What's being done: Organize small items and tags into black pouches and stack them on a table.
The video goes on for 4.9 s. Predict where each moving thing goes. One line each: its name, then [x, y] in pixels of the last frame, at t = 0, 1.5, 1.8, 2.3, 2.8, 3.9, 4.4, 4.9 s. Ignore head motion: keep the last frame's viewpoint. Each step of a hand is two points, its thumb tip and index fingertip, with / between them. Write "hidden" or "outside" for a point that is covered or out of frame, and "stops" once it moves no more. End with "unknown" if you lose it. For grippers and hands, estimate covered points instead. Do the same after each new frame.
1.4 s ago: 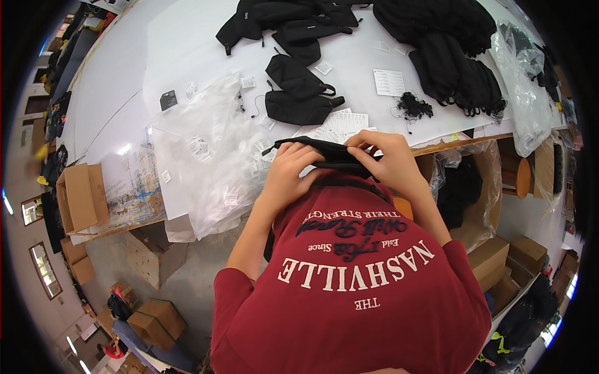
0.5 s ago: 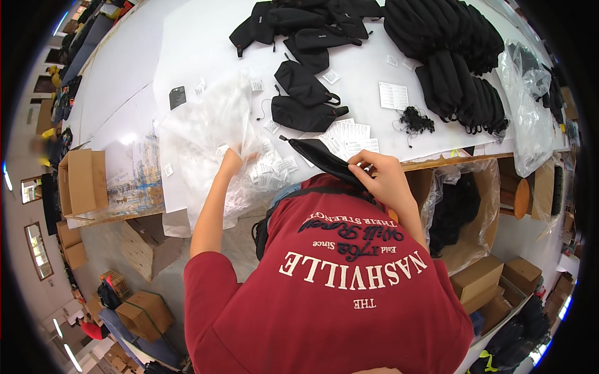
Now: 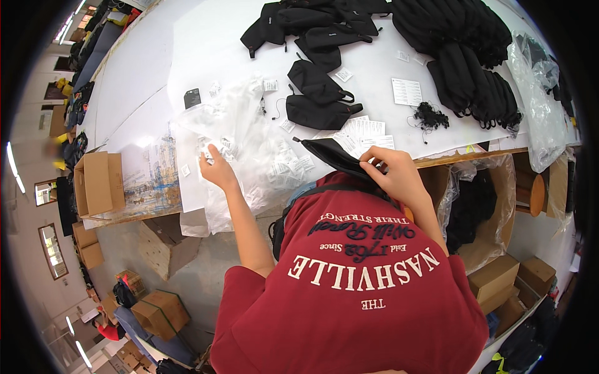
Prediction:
black zippered pouch: [337, 157] [355, 150] [342, 133] [323, 132] [298, 130] [304, 131] [318, 133] [318, 132]
black and white hang tag: hidden hidden hidden hidden [379, 156] [396, 114] [353, 123] [348, 131]
small white sachet: [208, 152] [324, 129] hidden hidden hidden hidden hidden hidden
left hand: [211, 142]/[206, 148] [332, 141]/[332, 134] [323, 135]/[288, 104] [298, 126]/[320, 118] [262, 127]/[288, 111] [268, 125]/[293, 111] [300, 128]/[311, 112] [305, 131]/[309, 113]
right hand: [366, 166]/[368, 163] [373, 149]/[374, 147] [376, 145]/[374, 142] [368, 156]/[361, 147] [372, 160]/[370, 150] [404, 119]/[399, 120] [360, 140]/[368, 132] [359, 142]/[368, 135]

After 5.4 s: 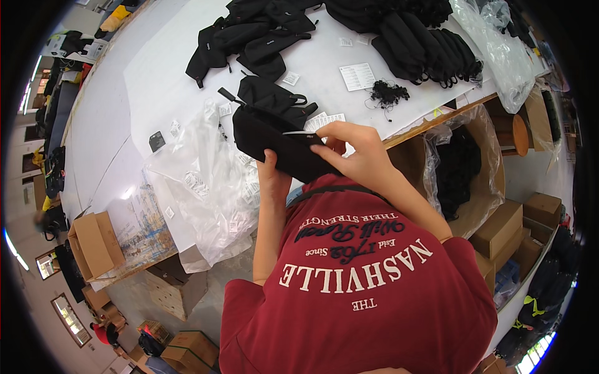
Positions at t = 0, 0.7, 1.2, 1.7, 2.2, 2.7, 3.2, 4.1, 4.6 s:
black zippered pouch: [278, 147] [282, 146] [291, 138] [298, 138] [305, 135] [278, 126] [277, 127] [316, 155] [452, 23]
black and white hang tag: [302, 137] [326, 127] [312, 136] hidden hidden hidden hidden hidden hidden
left hand: [263, 155]/[269, 130] [257, 159]/[274, 121] [257, 142]/[275, 124] [291, 134]/[291, 121] [297, 127]/[303, 117] [256, 113]/[270, 108] [258, 117]/[273, 110] [285, 154]/[284, 147] [289, 167]/[269, 153]
right hand: [320, 144]/[324, 134] [329, 124]/[329, 113] [323, 146]/[319, 138] [327, 127]/[322, 111] [319, 112]/[320, 105] [313, 171]/[313, 165] [312, 159]/[314, 155] [354, 146]/[342, 139] [458, 38]/[462, 29]

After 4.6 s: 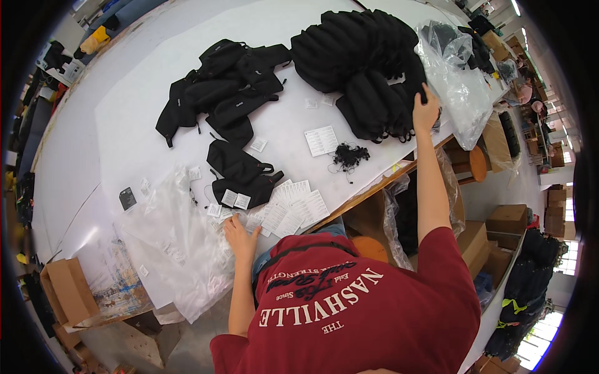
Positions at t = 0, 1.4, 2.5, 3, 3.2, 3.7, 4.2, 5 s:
black and white hang tag: [273, 218] [266, 212] [270, 216] [273, 219] [279, 226] [272, 220] [276, 216] [285, 223]
thin black tag string: hidden [329, 168] [306, 185] [279, 210] [274, 210] [275, 210] [279, 210] [287, 198]
left hand: [257, 228]/[238, 216] [263, 215]/[256, 210] [271, 218]/[263, 208] [280, 220]/[276, 211] [280, 220]/[278, 212] [278, 220]/[277, 210] [277, 219]/[278, 210] [279, 189]/[278, 186]
right hand: [419, 93]/[424, 83] [326, 173]/[327, 172] [310, 189]/[311, 186] [284, 214]/[286, 209] [281, 216]/[284, 212] [283, 216]/[283, 211] [286, 215]/[288, 206] [298, 202]/[297, 209]

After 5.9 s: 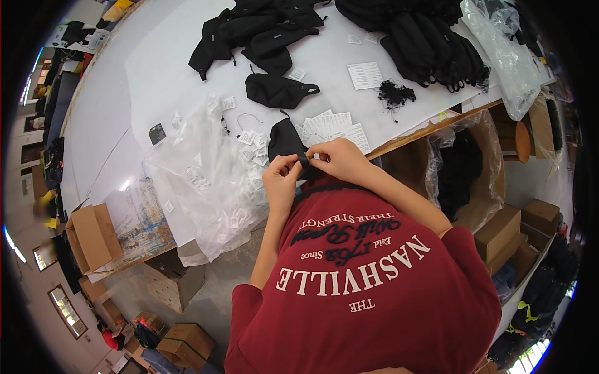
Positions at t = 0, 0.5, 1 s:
black and white hang tag: [304, 163] [313, 140] [318, 156]
thin black tag string: [313, 143] [304, 153] [317, 158]
left hand: [301, 164]/[299, 161] [298, 155]/[297, 155] [313, 162]/[312, 162]
right hand: [312, 161]/[311, 157] [329, 144]/[326, 139] [324, 156]/[319, 147]

